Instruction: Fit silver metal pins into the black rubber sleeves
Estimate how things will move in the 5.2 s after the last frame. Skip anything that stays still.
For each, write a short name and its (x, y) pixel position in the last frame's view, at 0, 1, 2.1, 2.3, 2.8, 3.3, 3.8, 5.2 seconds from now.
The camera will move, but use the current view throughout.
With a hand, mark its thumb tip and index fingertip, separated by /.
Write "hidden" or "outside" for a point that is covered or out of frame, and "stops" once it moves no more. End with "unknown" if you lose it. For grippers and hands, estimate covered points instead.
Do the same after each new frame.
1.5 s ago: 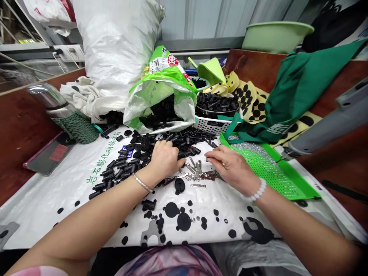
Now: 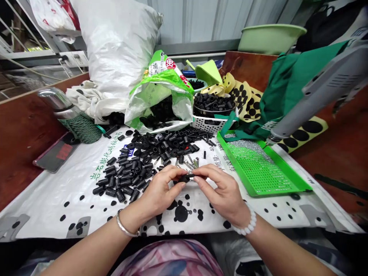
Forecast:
black rubber sleeve: (183, 178) (181, 183) (186, 193) (186, 196) (184, 199) (166, 184) (169, 193) (123, 163)
thin dark ribbed pin: (192, 176) hidden hidden hidden hidden (157, 184) hidden hidden
left hand: (184, 182)/(189, 173) (181, 189)/(185, 178) (178, 188)/(174, 202) (178, 191)/(176, 202) (177, 194)/(176, 205) (154, 179)/(154, 193) (162, 184)/(157, 198) (116, 160)/(116, 172)
right hand: (199, 179)/(191, 175) (188, 188)/(185, 180) (189, 198)/(183, 189) (187, 196)/(182, 196) (184, 196)/(185, 207) (187, 183)/(178, 185) (171, 196)/(167, 192) (200, 152)/(205, 154)

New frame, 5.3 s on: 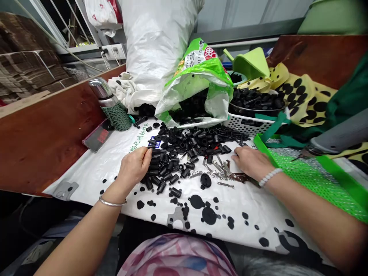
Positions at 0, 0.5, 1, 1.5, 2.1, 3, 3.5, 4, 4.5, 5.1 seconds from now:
black rubber sleeve: hidden hidden hidden hidden (211, 179) (213, 192) (217, 202) (212, 201) (210, 206) (207, 198)
thin dark ribbed pin: hidden (233, 162) (238, 181) (248, 183) (252, 179) (225, 194) hidden hidden hidden hidden
left hand: (151, 151)/(148, 160) (159, 151)/(156, 152) (196, 159)/(195, 159) (199, 160)/(198, 157) (212, 186)/(215, 175) (215, 198)/(221, 188) (214, 205)/(224, 199) (212, 206)/(218, 200) (215, 212)/(217, 205) (210, 204)/(213, 195)
right hand: (234, 155)/(237, 158) (236, 164)/(230, 160) (243, 187)/(239, 181) (252, 189)/(248, 177) (254, 185)/(250, 171) (230, 199)/(223, 194) (224, 201)/(227, 213) (225, 203)/(221, 211) (225, 210)/(221, 216) (218, 199)/(220, 213)

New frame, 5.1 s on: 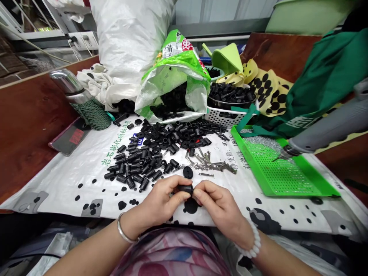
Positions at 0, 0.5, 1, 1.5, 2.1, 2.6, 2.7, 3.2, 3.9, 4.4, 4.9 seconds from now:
black rubber sleeve: (186, 189) (191, 181) (193, 185) (192, 184) (190, 187) (190, 189) (191, 188) (186, 191) (178, 181) (113, 161) (122, 164)
thin dark ribbed pin: hidden hidden hidden hidden hidden hidden hidden hidden (170, 180) (104, 163) hidden
left hand: (189, 194)/(192, 186) (192, 185)/(195, 171) (186, 184)/(189, 181) (182, 182)/(181, 186) (183, 189)/(185, 191) (182, 189)/(184, 193) (180, 188)/(182, 192) (180, 183)/(174, 197) (169, 173)/(166, 189) (102, 159)/(105, 173) (115, 163)/(115, 170)
right hand: (195, 189)/(198, 202) (194, 189)/(189, 177) (196, 191)/(192, 181) (195, 189)/(188, 179) (193, 187)/(187, 190) (192, 189)/(187, 190) (193, 190)/(187, 186) (192, 196)/(183, 189) (186, 187)/(183, 167) (220, 137)/(218, 138) (213, 139)/(211, 136)

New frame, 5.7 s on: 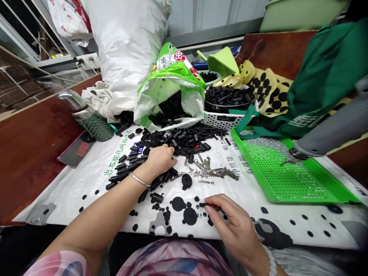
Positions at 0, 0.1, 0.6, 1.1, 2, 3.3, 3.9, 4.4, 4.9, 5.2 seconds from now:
black rubber sleeve: hidden hidden (188, 188) (188, 192) (189, 203) (188, 209) (183, 197) (186, 197) (187, 198) (184, 201)
thin dark ribbed pin: (204, 205) (205, 204) (202, 190) (195, 194) hidden hidden hidden hidden hidden hidden
left hand: (176, 160)/(173, 157) (176, 159)/(173, 157) (191, 180)/(190, 183) (187, 185)/(191, 186) (189, 196)/(186, 196) (187, 196)/(181, 205) (178, 186)/(186, 191) (181, 201)/(181, 186) (179, 194)/(178, 197) (176, 192)/(173, 206)
right hand: (210, 209)/(206, 204) (212, 209)/(207, 205) (213, 195)/(210, 186) (199, 199)/(192, 192) (199, 207)/(192, 206) (197, 210)/(195, 218) (190, 205)/(188, 190) (191, 203)/(186, 192) (190, 202)/(187, 194) (189, 205)/(182, 200)

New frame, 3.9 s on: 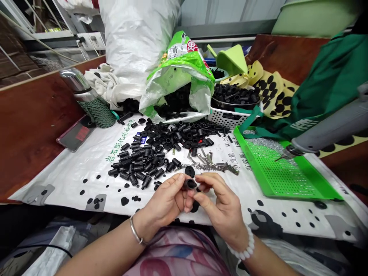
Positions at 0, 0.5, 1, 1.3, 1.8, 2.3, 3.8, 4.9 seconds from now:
black rubber sleeve: (190, 184) (193, 184) (193, 186) (190, 188) (190, 186) (189, 185) (183, 184) (184, 190)
left hand: (186, 174)/(192, 179) (189, 187)/(189, 174) (185, 181)/(183, 185) (183, 179)/(179, 192) (182, 177)/(177, 192) (181, 179)/(177, 193) (175, 185)/(175, 187) (177, 184)/(174, 194)
right hand: (196, 192)/(195, 178) (196, 190)/(193, 179) (195, 189)/(193, 182) (195, 192)/(190, 186) (192, 190)/(190, 185) (189, 187)/(187, 184) (186, 189)/(184, 181) (186, 189)/(184, 191)

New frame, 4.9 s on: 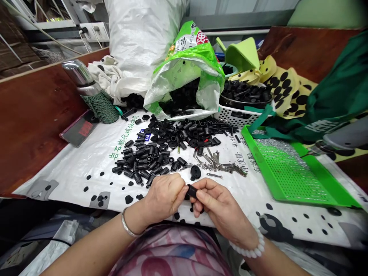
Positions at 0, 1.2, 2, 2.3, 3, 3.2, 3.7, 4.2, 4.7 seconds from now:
black rubber sleeve: (192, 192) (192, 191) (194, 191) (195, 193) (202, 188) (198, 191) (200, 191) (201, 197) (201, 196)
thin dark ribbed pin: hidden hidden hidden hidden (187, 187) (187, 190) (189, 193) (191, 195) (192, 197)
left hand: (185, 186)/(181, 196) (185, 186)/(181, 198) (188, 178)/(183, 191) (189, 183)/(186, 196) (184, 191)/(184, 188) (185, 193)/(188, 192) (186, 195)/(194, 193) (189, 204)/(196, 203) (191, 201)/(192, 202)
right hand: (195, 191)/(192, 193) (194, 188)/(192, 188) (197, 197)/(194, 191) (198, 190)/(196, 190) (204, 193)/(201, 179) (202, 196)/(199, 185) (201, 193)/(198, 185) (204, 191)/(205, 202) (204, 199)/(201, 190)

